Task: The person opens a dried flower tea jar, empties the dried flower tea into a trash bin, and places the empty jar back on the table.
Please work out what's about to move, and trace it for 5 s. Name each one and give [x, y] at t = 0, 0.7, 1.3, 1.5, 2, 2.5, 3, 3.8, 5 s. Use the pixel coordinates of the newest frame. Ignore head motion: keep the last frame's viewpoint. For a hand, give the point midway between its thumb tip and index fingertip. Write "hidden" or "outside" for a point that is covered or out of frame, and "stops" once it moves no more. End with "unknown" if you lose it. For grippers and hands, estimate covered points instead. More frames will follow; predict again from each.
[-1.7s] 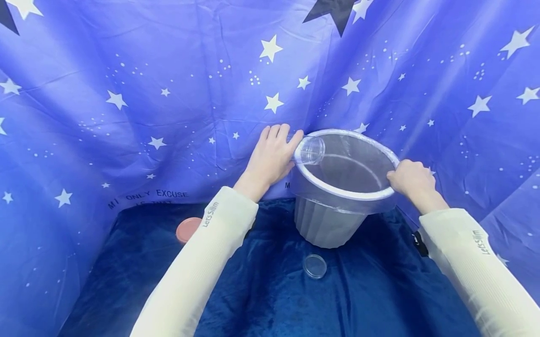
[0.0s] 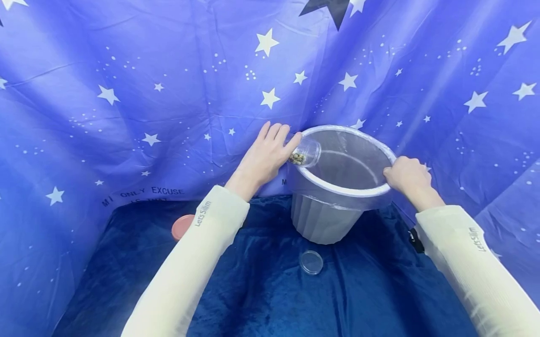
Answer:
clear plastic jar without lid: [300, 153] [301, 150] [304, 149] [305, 149] [308, 151] [308, 150] [309, 151] [308, 149] [315, 160]
left hand: [296, 141] [296, 141] [303, 137] [307, 139] [310, 142] [305, 144] [301, 148] [308, 143] [333, 144]

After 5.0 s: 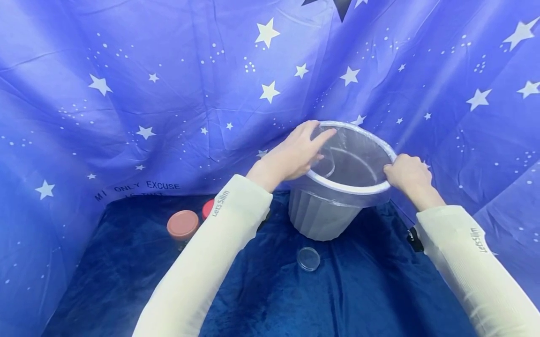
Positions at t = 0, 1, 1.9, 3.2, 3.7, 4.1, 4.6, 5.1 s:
clear plastic jar without lid: [316, 157] [316, 152] [305, 148] [271, 136] [263, 143] [254, 156] [239, 176] [235, 196]
left hand: [335, 141] [317, 146] [303, 149] [269, 143] [262, 151] [253, 165] [243, 185] [241, 202]

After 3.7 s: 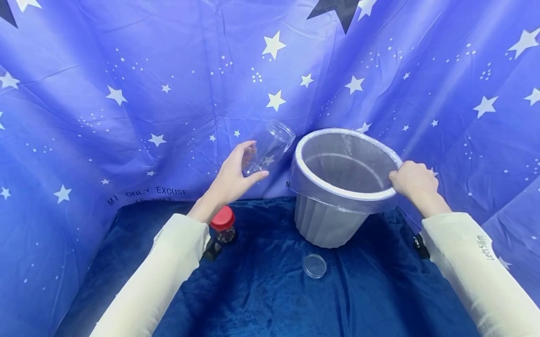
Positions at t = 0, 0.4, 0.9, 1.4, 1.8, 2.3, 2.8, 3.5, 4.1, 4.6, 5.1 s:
clear plastic jar without lid: [269, 149] [260, 162] [246, 181] [241, 201] [238, 219] [232, 235] [233, 244] [233, 254] [230, 254] stops
left hand: [268, 157] [260, 170] [249, 190] [247, 206] [245, 225] [240, 240] [239, 249] [239, 259] [237, 259] [236, 262] [236, 263]

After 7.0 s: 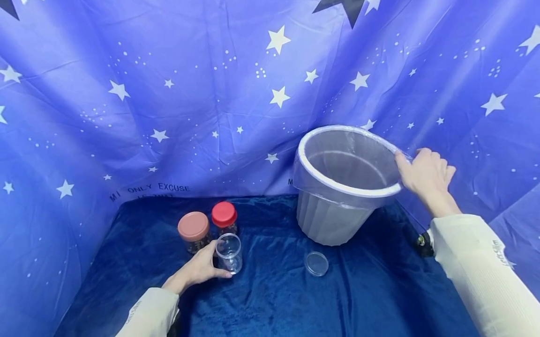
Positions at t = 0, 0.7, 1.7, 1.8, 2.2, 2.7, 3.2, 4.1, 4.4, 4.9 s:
left hand: [234, 261] [224, 264] [217, 238] [217, 235] [221, 223] [222, 211] [226, 214] [236, 214] [239, 215] [244, 209]
right hand: [417, 151] [351, 158] [301, 199] [300, 204] [297, 225] [299, 228] [299, 227] [298, 238] stops

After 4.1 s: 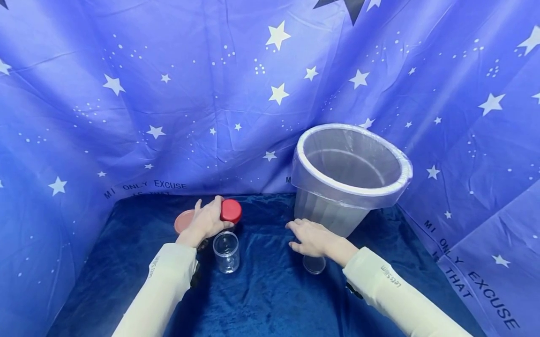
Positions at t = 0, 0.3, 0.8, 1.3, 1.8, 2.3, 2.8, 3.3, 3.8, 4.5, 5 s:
tea jar with red lid: [227, 217] [229, 217] [232, 214] [238, 210] [256, 215] [267, 220] [272, 224] [272, 223] [274, 222] [276, 234] [277, 236]
left hand: [234, 213] [236, 213] [242, 207] [248, 204] [270, 212] [281, 219] [286, 223] [281, 223] [279, 225] [283, 233] [282, 237]
right hand: [296, 236] [294, 237] [295, 233] [292, 228] [293, 219] [290, 215] [282, 219] [286, 215] [290, 212] [291, 220] [293, 222]

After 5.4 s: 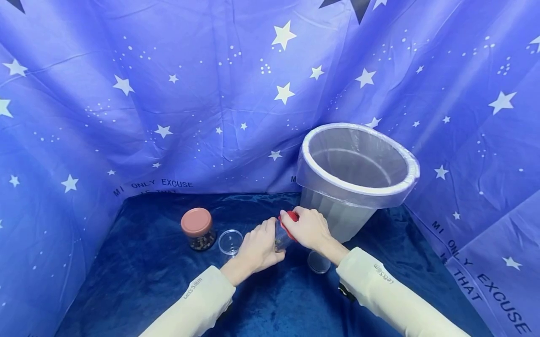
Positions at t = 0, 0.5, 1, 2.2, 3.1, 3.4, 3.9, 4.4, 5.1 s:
left hand: [286, 236] [287, 236] [290, 237] [291, 235] [294, 236] [292, 235] [290, 237] [292, 241] [296, 245]

